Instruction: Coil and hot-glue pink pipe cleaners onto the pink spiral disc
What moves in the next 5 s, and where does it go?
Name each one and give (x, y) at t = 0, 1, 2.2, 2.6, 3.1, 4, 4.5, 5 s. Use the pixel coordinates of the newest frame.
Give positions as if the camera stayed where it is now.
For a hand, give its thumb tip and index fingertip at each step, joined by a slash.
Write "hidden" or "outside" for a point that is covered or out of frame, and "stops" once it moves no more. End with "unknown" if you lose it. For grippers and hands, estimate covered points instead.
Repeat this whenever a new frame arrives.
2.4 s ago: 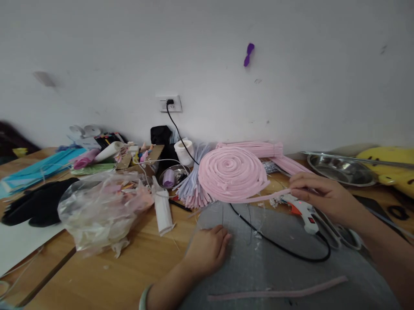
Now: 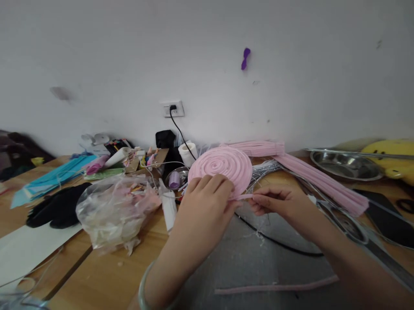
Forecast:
pink spiral disc on wire frame: (221, 170) (225, 170) (231, 170) stops
white hot glue gun: (310, 202) (310, 202) (310, 202) (310, 202) (310, 202) (310, 202) (307, 205) (304, 183)
pink pipe cleaner: (245, 197) (247, 196) (255, 185) (256, 180) (257, 177) (256, 177) (267, 184) (265, 180)
left hand: (235, 199)/(232, 196) (243, 202)/(236, 197) (242, 197)/(245, 193) (241, 200)/(247, 194) (241, 200)/(249, 196) (242, 199)/(246, 196) (245, 196)/(245, 194) (245, 191)/(243, 194)
right hand: (250, 198)/(250, 203) (252, 198)/(252, 203) (266, 180)/(254, 177) (259, 175)/(252, 171) (257, 166)/(251, 165) (250, 159)/(250, 167) (304, 199)/(320, 216) (299, 199)/(305, 208)

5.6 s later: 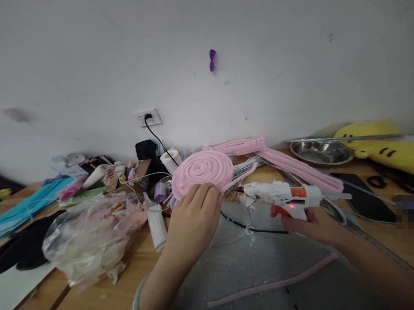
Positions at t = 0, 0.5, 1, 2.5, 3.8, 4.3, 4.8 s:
white hot glue gun: (285, 196) (280, 196) (280, 196) (280, 188) (286, 186) stops
right hand: (279, 220)/(272, 215) (276, 219)/(277, 219) (273, 214)/(280, 220) (276, 190)/(286, 199) (238, 166)/(241, 174) (235, 164)/(238, 172) (234, 164)/(236, 170)

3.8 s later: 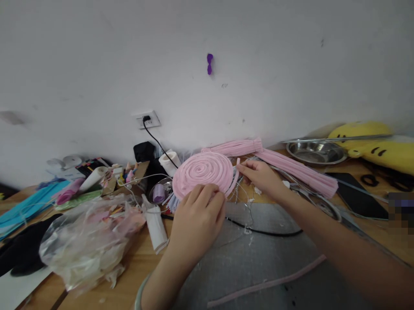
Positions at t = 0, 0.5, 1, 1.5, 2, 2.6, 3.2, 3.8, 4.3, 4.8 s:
pink spiral disc on wire frame: (202, 175) (204, 175) (204, 175) (203, 175) (191, 177) (195, 191) (197, 191) (197, 191) (198, 189) (196, 195)
pink pipe cleaner: (235, 178) (234, 175) (234, 176) (234, 174) (218, 182) (220, 223) (229, 217) (225, 208) (224, 208) (223, 211)
left hand: (222, 199)/(223, 201) (222, 198)/(223, 201) (221, 198)/(224, 201) (220, 198)/(223, 198) (187, 207)/(189, 203) (185, 221)/(189, 221) (188, 222)/(194, 218) (185, 223)/(205, 221) (200, 248)/(214, 230) (217, 250)/(222, 253)
right hand: (236, 166)/(239, 174) (233, 164)/(235, 172) (232, 164)/(234, 171) (230, 163)/(234, 169) (222, 168)/(227, 176) (227, 208)/(234, 206) (237, 218)/(238, 219) (230, 196)/(230, 206) (229, 193)/(234, 198) (226, 198)/(230, 202)

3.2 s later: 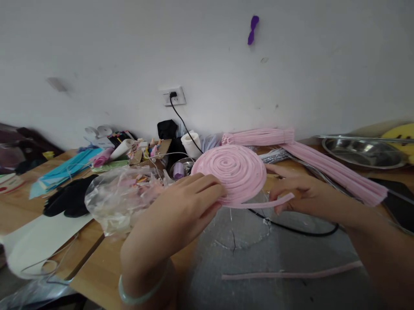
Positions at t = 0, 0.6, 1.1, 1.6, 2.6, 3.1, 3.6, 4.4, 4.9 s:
pink pipe cleaner: (260, 205) (259, 194) (256, 195) (254, 198) (252, 198) (253, 197) (255, 197) (255, 190) (256, 191)
left hand: (220, 201)/(225, 199) (217, 202)/(237, 204) (236, 229)/(253, 215) (244, 234)/(247, 238) (280, 249)/(277, 251) unknown
right hand: (271, 207)/(270, 208) (268, 184)/(264, 194) (263, 181)/(268, 187) (260, 185)/(263, 190) stops

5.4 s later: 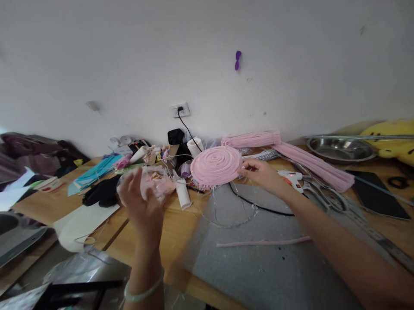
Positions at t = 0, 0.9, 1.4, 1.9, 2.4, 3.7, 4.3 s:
pink spiral disc on wire frame: (216, 165) (217, 162) (230, 156) (230, 153) (232, 152) stops
white hot glue gun: (292, 179) (292, 179) (292, 179) (292, 179) (290, 178) (324, 173) (285, 191)
pink pipe cleaner: (237, 175) (239, 176) (239, 171) (242, 169) (242, 167) (237, 166) (238, 171)
left hand: (170, 183)/(160, 173) (184, 173)/(189, 174) (199, 152)/(197, 149) (233, 169)/(236, 170) (229, 168)/(235, 169) (225, 166)/(230, 168) (228, 169)/(230, 176)
right hand: (237, 170)/(241, 175) (241, 172)/(245, 175) (243, 168)/(245, 172) (244, 167)/(247, 171) (286, 177)/(300, 188) (296, 181)/(294, 202) (265, 197)/(263, 202)

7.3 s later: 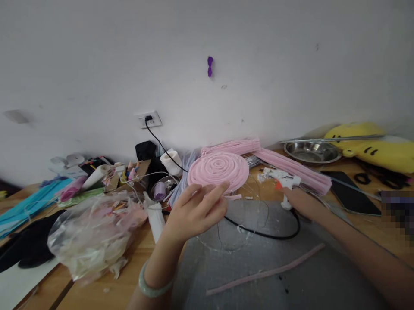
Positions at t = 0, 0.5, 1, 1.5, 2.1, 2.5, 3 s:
white hot glue gun: (283, 181) (277, 191) (275, 185) stops
left hand: (218, 197)/(221, 205) (224, 203)/(229, 209) (225, 203)/(229, 206) (225, 204)/(230, 205) (225, 206)/(229, 206) (226, 206)/(230, 206) (225, 204)/(229, 202)
right hand: (287, 195)/(279, 195) (275, 195)/(286, 204) (251, 201)/(248, 205) (252, 198)/(248, 200) stops

